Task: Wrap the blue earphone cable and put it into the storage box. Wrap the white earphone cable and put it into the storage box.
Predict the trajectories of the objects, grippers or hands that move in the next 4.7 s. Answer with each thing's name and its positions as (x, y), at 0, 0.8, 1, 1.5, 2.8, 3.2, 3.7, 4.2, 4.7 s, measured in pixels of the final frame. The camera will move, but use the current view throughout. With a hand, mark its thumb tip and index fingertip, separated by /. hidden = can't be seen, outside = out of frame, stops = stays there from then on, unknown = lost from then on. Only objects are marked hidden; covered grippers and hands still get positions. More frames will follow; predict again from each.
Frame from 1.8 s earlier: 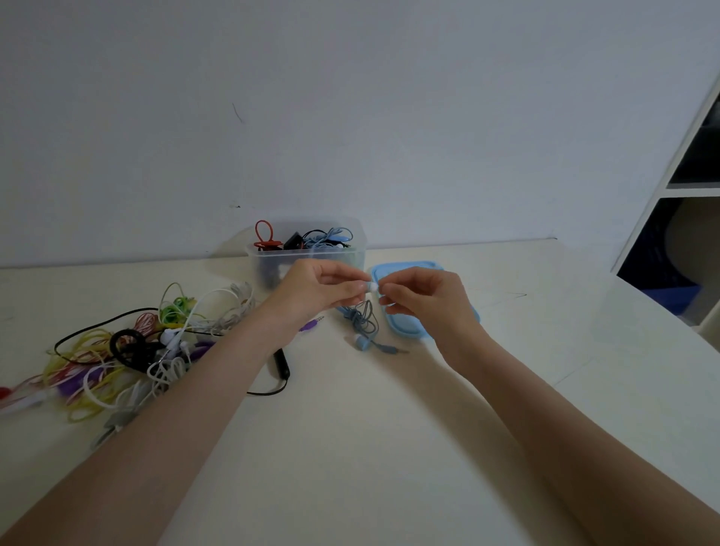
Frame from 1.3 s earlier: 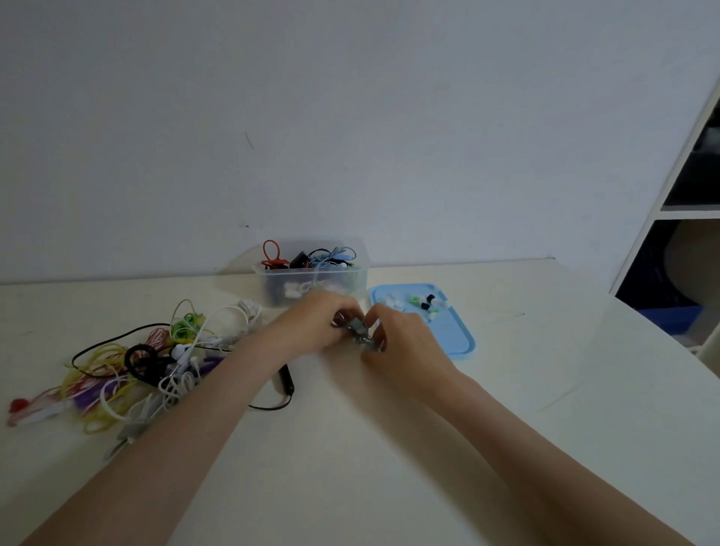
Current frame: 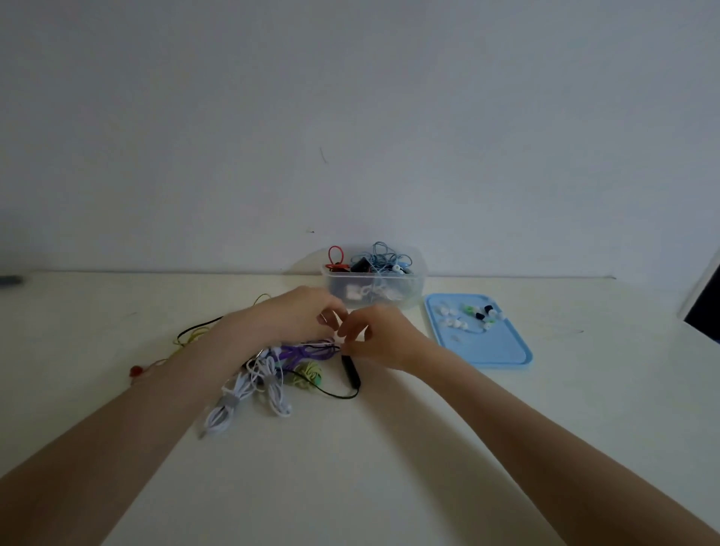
white earphones with yellow tag: (335, 337) (327, 326) (339, 312) (356, 263) (446, 270) (457, 265) (444, 290) (421, 328) (430, 334)
white earphones with rubber band: hidden hidden hidden hidden (356, 268) (356, 314) (344, 318) (332, 321) (332, 321)
left hand: (332, 329)/(352, 320) (333, 329)/(336, 323) (333, 322)/(334, 311) (311, 292)/(327, 290) (351, 262)/(365, 251) (350, 312)/(365, 309) (422, 257)/(426, 252) (422, 293)/(412, 283) (425, 292)/(427, 284)
right hand: (343, 346)/(338, 335) (382, 313)/(370, 305) (344, 319)/(329, 300) (368, 257)/(362, 253) (434, 255)/(427, 275) (453, 249)/(450, 257) (436, 283)/(427, 297) (482, 300)/(477, 309) (482, 305)/(474, 310)

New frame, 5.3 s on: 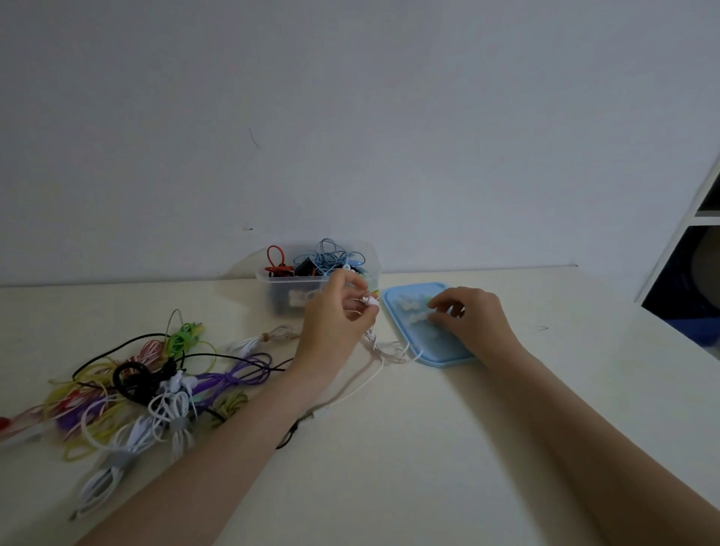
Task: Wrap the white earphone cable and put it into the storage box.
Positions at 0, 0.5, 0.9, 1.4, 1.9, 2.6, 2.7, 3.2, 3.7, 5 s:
white earphones with yellow tag: (385, 348) (383, 348) (381, 343) (379, 347) (374, 352) (371, 360) (372, 361) (375, 361) (374, 359) (343, 355)
white ear tip: (431, 314) (387, 308) (384, 302) (380, 305) (385, 311) (381, 316) (382, 316) (388, 315) (379, 308) hidden
left hand: (375, 303)/(369, 288) (384, 305)/(377, 298) (384, 301)/(379, 288) (372, 325)/(369, 313) (383, 319)/(381, 311) (384, 318)/(378, 303) (383, 316)/(378, 307) (390, 316)/(382, 307) (383, 311)/(383, 305) (326, 293)/(321, 300)
right hand: (431, 313)/(430, 306) (392, 306)/(390, 301) (388, 303)/(382, 300) (383, 311)/(383, 304) (385, 315)/(389, 309) (385, 320)/(383, 312) (385, 318)/(383, 312) (394, 314)/(391, 308) (439, 291)/(432, 293) (369, 319)/(362, 317)

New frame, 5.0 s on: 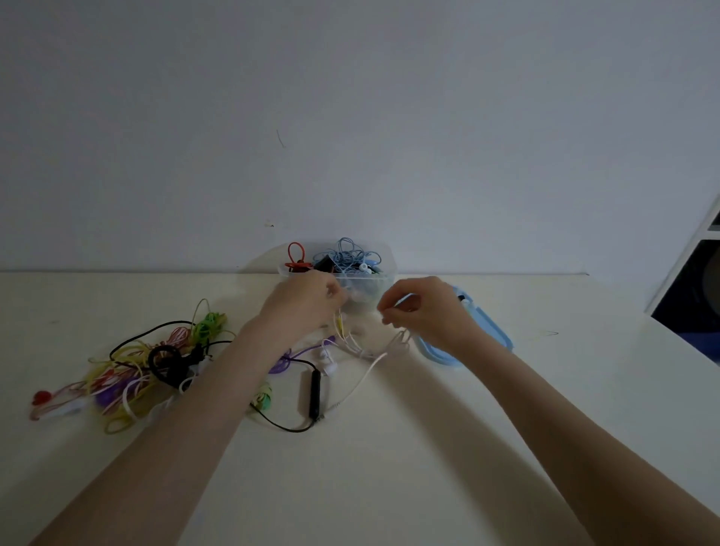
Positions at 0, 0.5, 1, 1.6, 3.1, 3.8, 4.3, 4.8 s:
white earphones with yellow tag: (362, 349) (368, 355) (383, 350) (376, 389) (379, 363) (385, 361) stops
white earphones with rubber band: (293, 329) (293, 329) (304, 334) (316, 338) (278, 329) stops
white ear tip: (381, 313) (385, 341) (396, 320) (391, 344) (402, 326) (400, 300) stops
left hand: (346, 290)/(340, 297) (365, 329)/(361, 321) (381, 270)/(386, 268) (349, 308)/(347, 307) (385, 296)/(396, 296) (395, 304)/(407, 308) (391, 298)/(395, 296) (396, 301)/(399, 302)
right hand: (387, 316)/(381, 314) (388, 347)/(384, 341) (400, 316)/(398, 312) (393, 339)/(387, 339) (406, 329)/(403, 331) (408, 303)/(402, 295) (405, 304)/(395, 298) (409, 301)/(401, 291)

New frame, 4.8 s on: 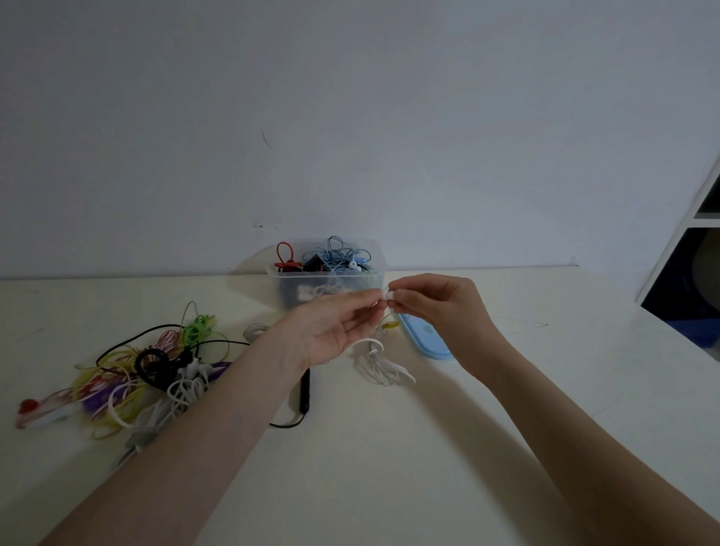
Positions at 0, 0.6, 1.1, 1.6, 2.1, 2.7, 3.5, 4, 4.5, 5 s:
white earphones with yellow tag: (377, 359) (376, 359) (375, 354) (373, 317) (362, 249) (342, 243) (331, 251) (340, 249) stops
white earphones with rubber band: (254, 332) (254, 332) (254, 332) (254, 332) (254, 332) (254, 332) (254, 332) (308, 339) (366, 339) (370, 366)
white ear tip: (389, 296) (392, 295) (392, 296) (374, 276) (374, 224) hidden hidden hidden hidden hidden
left hand: (384, 297)/(387, 298) (381, 297)/(389, 296) (385, 303)/(386, 292) (369, 281)/(369, 271) (365, 227)/(369, 216) (319, 246)/(318, 226) (292, 231)/(304, 234) (341, 314)/(340, 321) (394, 282)/(399, 287) (381, 323)/(392, 317)
right hand: (396, 296)/(389, 287) (396, 296)/(385, 290) (397, 296)/(387, 291) (386, 299)/(392, 315) (386, 276)/(388, 265) (365, 239)/(366, 246) (362, 232)/(351, 232) (431, 274)/(418, 281) (427, 309)/(421, 312) (396, 313)/(392, 311)

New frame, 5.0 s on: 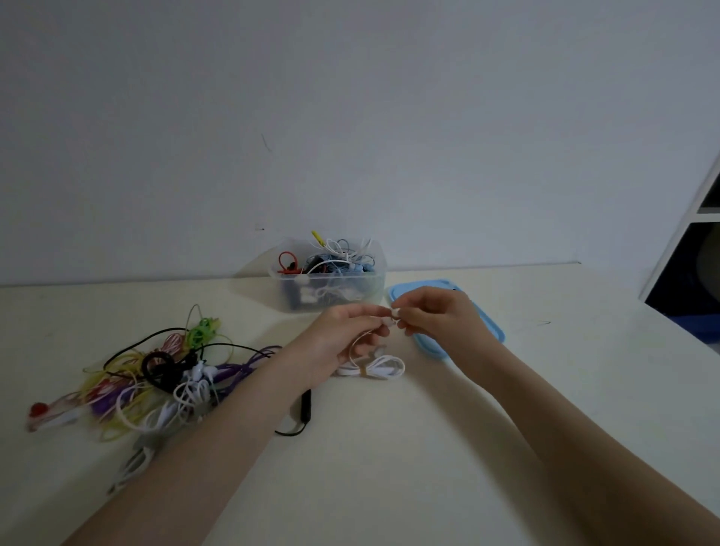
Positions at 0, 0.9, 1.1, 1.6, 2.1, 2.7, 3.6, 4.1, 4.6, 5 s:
white ear tip: (396, 313) (399, 318) (397, 319) (396, 315) (382, 339) hidden hidden hidden hidden hidden
left hand: (383, 323)/(394, 318) (391, 319)/(388, 314) (389, 321)/(389, 314) (388, 317)/(391, 311) (381, 336)/(383, 330) (372, 347)/(378, 337) (385, 317)/(380, 310) (390, 320)/(385, 309) (391, 316)/(391, 305) (389, 313)/(388, 305)
right hand: (397, 313)/(394, 312) (402, 320)/(395, 312) (402, 321)/(395, 314) (402, 320)/(395, 309) (434, 285)/(423, 289) (432, 297)/(426, 298) (397, 310)/(390, 304) (396, 314)/(389, 308) (398, 310)/(381, 304) (397, 306)/(389, 300)

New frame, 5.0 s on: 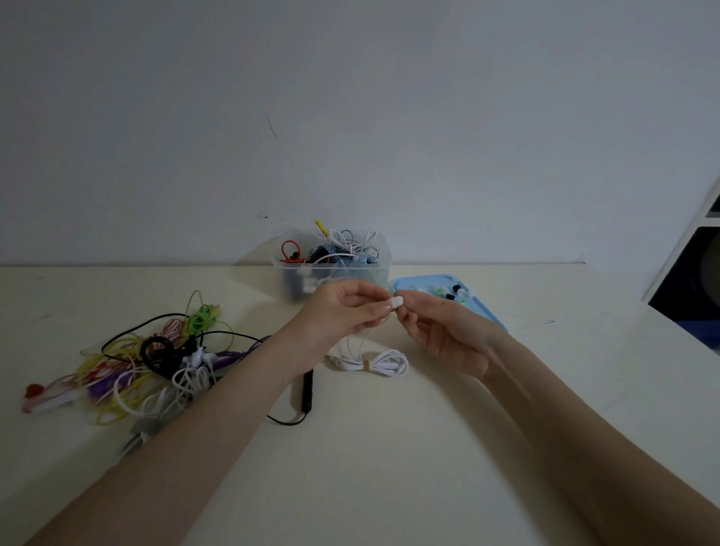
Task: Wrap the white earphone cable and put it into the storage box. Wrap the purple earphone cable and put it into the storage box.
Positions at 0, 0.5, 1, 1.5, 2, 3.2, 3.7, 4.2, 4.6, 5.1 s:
white earphones with rubber band: (368, 362) (355, 354) (339, 212) (345, 244) (351, 253) stops
purple earphones: (232, 357) (232, 357) (232, 357) (232, 357) (215, 368) (356, 357) (372, 225) (383, 256) (422, 319) (469, 376)
tangle of assorted earphones: (158, 367) (158, 367) (158, 367) (158, 367) (158, 367) (221, 371) (235, 378) (237, 372) (232, 353) (232, 353)
white ear tip: (398, 301) (360, 298) (316, 193) hidden hidden hidden hidden hidden hidden hidden
left hand: (394, 306)/(392, 298) (363, 299)/(355, 295) (314, 195)/(320, 187) (315, 237)/(314, 242) (253, 327)/(256, 328) (333, 324)/(343, 323) (289, 299)/(288, 309) (281, 280)/(298, 275) (346, 307)/(354, 291) (373, 333)/(375, 316)
right hand: (402, 300)/(393, 293) (368, 368)/(360, 358) (353, 211)/(345, 205) (343, 242)/(333, 243) (262, 351)/(262, 340) (353, 354)/(346, 323) (364, 207)/(369, 199) (366, 238)/(373, 223) (395, 289)/(400, 267) (452, 290)/(447, 293)

